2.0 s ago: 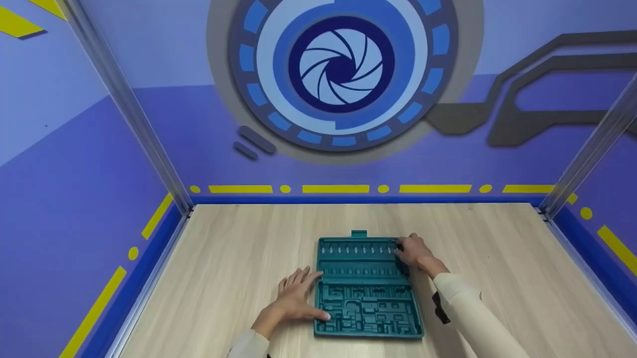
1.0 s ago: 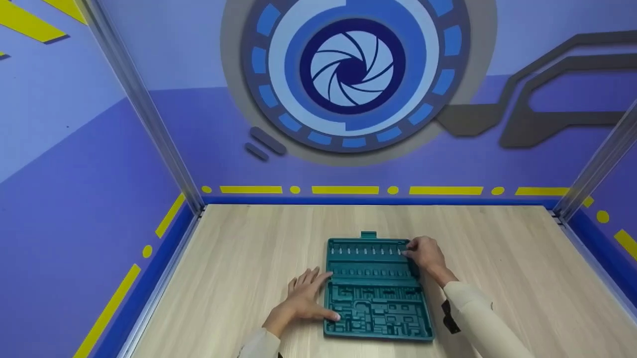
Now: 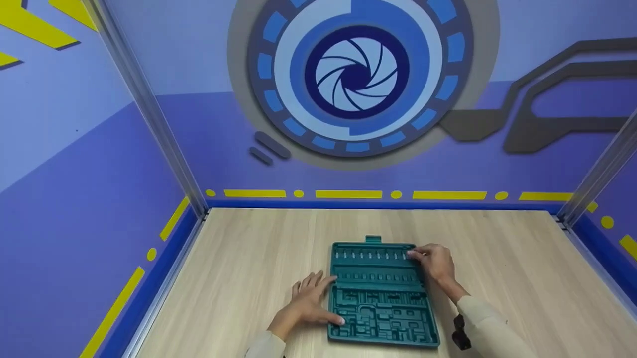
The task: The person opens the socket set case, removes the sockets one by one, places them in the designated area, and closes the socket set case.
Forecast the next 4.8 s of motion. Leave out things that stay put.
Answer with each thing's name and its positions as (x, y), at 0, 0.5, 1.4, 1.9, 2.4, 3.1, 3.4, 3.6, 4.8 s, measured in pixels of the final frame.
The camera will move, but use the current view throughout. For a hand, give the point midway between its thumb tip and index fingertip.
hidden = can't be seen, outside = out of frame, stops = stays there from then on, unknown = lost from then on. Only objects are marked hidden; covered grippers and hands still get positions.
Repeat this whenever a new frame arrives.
small silver bit socket: (411, 256) (422, 253) (454, 271) (445, 274) stops
right hand: (413, 254) (425, 252) (459, 273) (448, 274) (448, 275) (450, 273) (445, 259) (433, 252) (408, 258)

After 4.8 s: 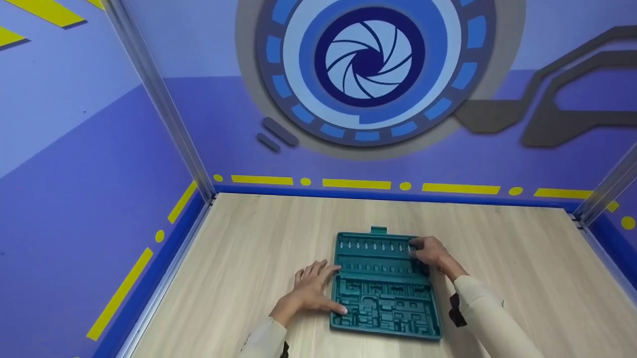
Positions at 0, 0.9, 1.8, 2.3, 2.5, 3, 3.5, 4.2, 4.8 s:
small silver bit socket: (409, 249) (408, 249) (418, 251) (435, 252) (443, 254) (460, 261) (466, 268) (454, 271) (454, 271)
right hand: (414, 250) (410, 251) (420, 251) (436, 251) (445, 255) (463, 265) (469, 271) (458, 270) (457, 273)

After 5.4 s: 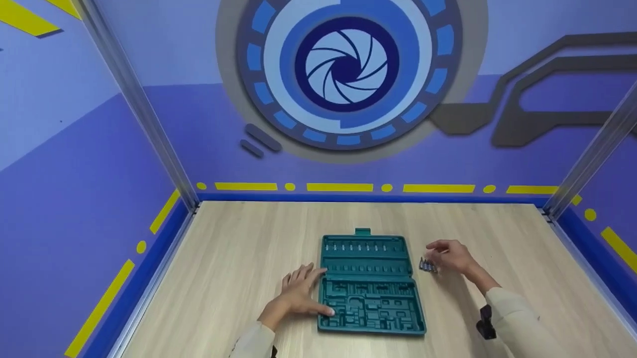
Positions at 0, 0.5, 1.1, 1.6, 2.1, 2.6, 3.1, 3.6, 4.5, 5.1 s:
small silver bit socket: (384, 248) (384, 248) (384, 248) (384, 247) (384, 248) (397, 252) (432, 259) (441, 265) (437, 269) (437, 269)
right hand: (432, 255) (394, 253) (390, 253) (391, 253) (386, 250) (400, 252) (436, 257) (447, 267) (443, 267) (441, 266)

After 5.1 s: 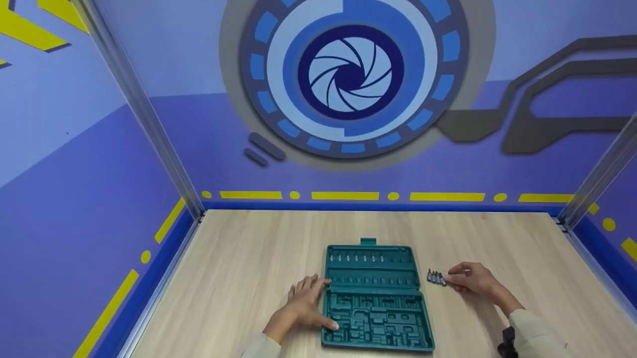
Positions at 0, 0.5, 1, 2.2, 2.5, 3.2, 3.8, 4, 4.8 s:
small silver bit socket: (381, 259) (381, 259) (381, 259) (381, 259) (381, 259) (381, 257) (381, 258) (380, 254) (413, 263)
right hand: (450, 278) (451, 282) (453, 277) (384, 263) (383, 262) (383, 263) (384, 260) (384, 256) (416, 263)

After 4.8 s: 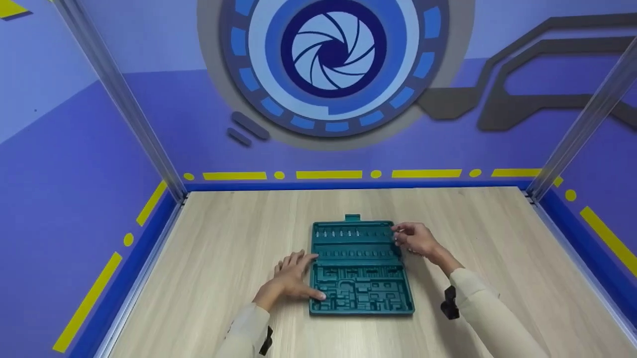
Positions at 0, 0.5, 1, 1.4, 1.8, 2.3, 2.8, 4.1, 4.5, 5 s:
small silver bit socket: (395, 236) (409, 243) (423, 240) (431, 241) (433, 248) stops
right hand: (398, 236) (414, 243) (425, 245) (434, 246) (436, 251) (432, 254) (430, 254) (418, 237) (376, 236) (361, 237)

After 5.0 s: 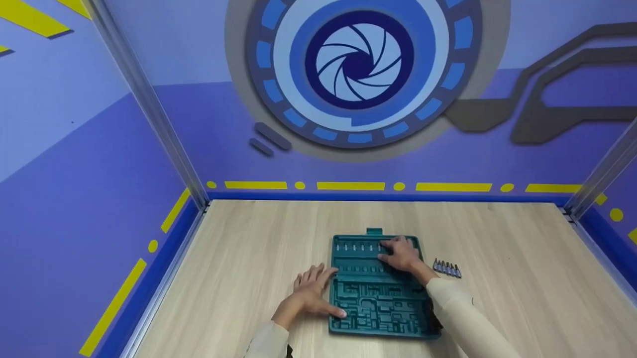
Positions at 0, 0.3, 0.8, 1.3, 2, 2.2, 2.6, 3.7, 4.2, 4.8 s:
small silver bit socket: (379, 249) (379, 247) (380, 247) (382, 246) (388, 256) (395, 254) (413, 250) (465, 258) (472, 271) (466, 272)
right hand: (383, 252) (382, 251) (383, 248) (386, 246) (391, 254) (398, 252) (415, 252) (467, 262) (474, 273) (469, 274)

